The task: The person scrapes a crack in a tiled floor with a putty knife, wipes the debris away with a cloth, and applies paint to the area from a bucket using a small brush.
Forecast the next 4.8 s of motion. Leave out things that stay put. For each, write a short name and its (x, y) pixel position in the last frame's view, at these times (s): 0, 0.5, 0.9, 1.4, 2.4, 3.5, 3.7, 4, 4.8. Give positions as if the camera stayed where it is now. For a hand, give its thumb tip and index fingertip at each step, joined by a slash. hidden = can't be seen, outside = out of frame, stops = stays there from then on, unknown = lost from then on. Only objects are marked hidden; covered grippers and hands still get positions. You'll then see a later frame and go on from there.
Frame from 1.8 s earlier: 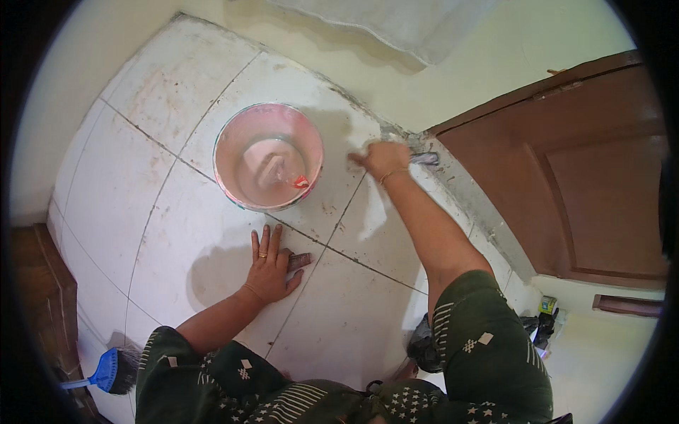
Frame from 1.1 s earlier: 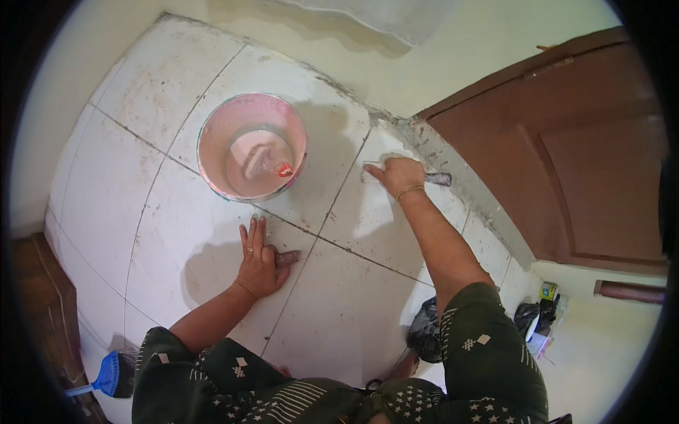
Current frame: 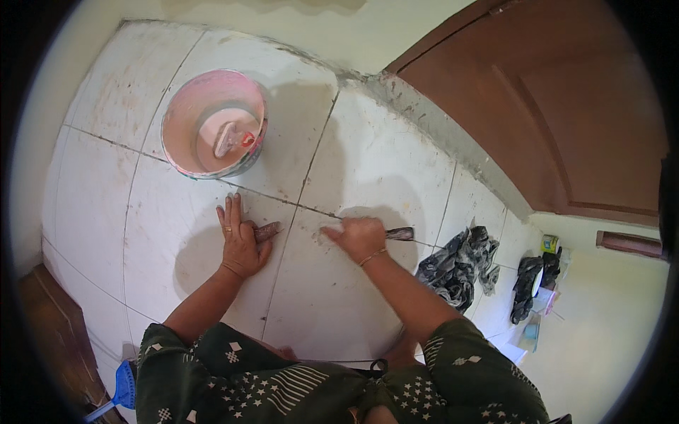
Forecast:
putty knife with dark paint-stained handle: (366, 234) (379, 243) (390, 236) (385, 228) (371, 267) (303, 192) (321, 260) (303, 215) (315, 190)
scraper with brown wooden handle: (263, 232) (259, 233) (262, 231) (244, 257) (226, 296) (221, 276) (219, 283) (218, 281) (219, 273)
left hand: (266, 237)/(253, 227) (261, 236)/(250, 227) (263, 233)/(251, 225) (249, 264)/(237, 259) (232, 300)/(217, 298) (236, 300)/(222, 265) (235, 304)/(221, 270) (235, 302)/(220, 269) (237, 298)/(223, 262)
right hand: (336, 231)/(359, 224) (345, 245)/(366, 242) (356, 230)/(377, 230) (348, 226)/(367, 223) (373, 270)/(364, 249) (310, 212)/(301, 186) (324, 263)/(312, 237) (319, 228)/(307, 200) (333, 197)/(309, 181)

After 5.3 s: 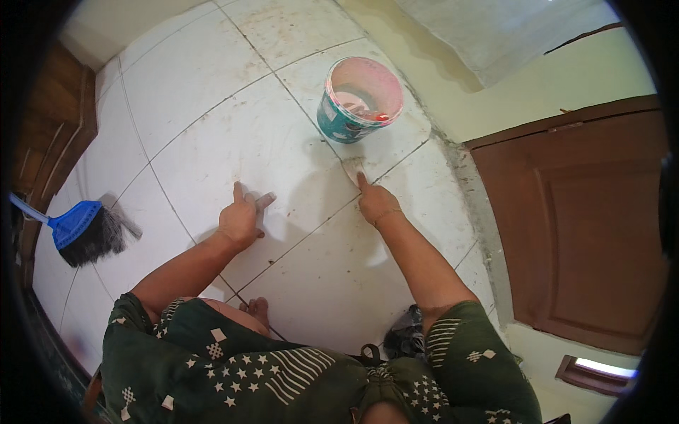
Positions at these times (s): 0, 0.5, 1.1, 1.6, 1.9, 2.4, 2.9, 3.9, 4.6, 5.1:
putty knife with dark paint-stained handle: (365, 184) (409, 227) (370, 248) (352, 242) (364, 206) (292, 272) (255, 187) (224, 174) (231, 196) (242, 193)
scraper with brown wooden handle: (260, 204) (263, 203) (256, 205) (254, 204) (258, 202) (296, 241) (252, 158) (213, 146) (219, 163) (236, 161)
black and grey patterned cloth: (406, 335) (406, 335) (406, 335) (406, 335) (406, 335) (406, 335) (428, 336) (429, 169) (451, 307) (439, 256)
left hand: (257, 236)/(269, 197) (258, 234)/(270, 194) (256, 235)/(267, 196) (255, 236)/(261, 198) (255, 233)/(256, 198) (310, 249)/(306, 252) (274, 168)/(270, 169) (237, 150)/(230, 156) (246, 170)/(238, 175) (260, 172)/(250, 177)
right hand: (369, 203)/(363, 179) (400, 242)/(409, 219) (371, 259)/(371, 234) (352, 254)/(357, 231) (357, 220)/(364, 201) (309, 287)/(314, 260) (421, 324)/(446, 312) (374, 162)/(400, 142) (409, 287)/(407, 267) (351, 240)/(377, 209)

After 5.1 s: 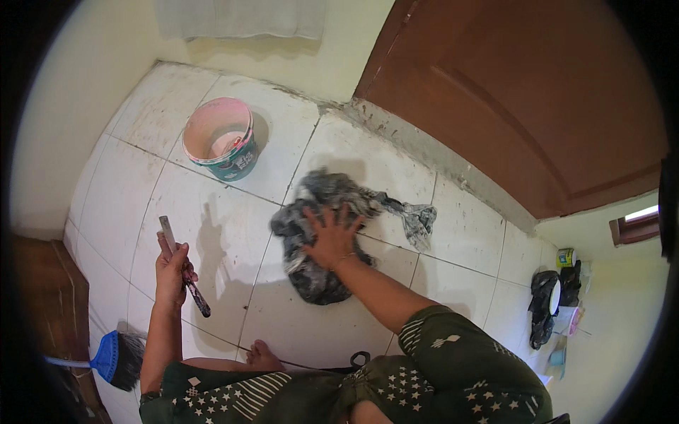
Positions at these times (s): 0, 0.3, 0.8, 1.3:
black and grey patterned cloth: (329, 233) (434, 269) (347, 284) (376, 325)
right hand: (304, 250)/(308, 210) (426, 267)/(440, 244) (349, 261)/(357, 225) (357, 335)/(338, 310)

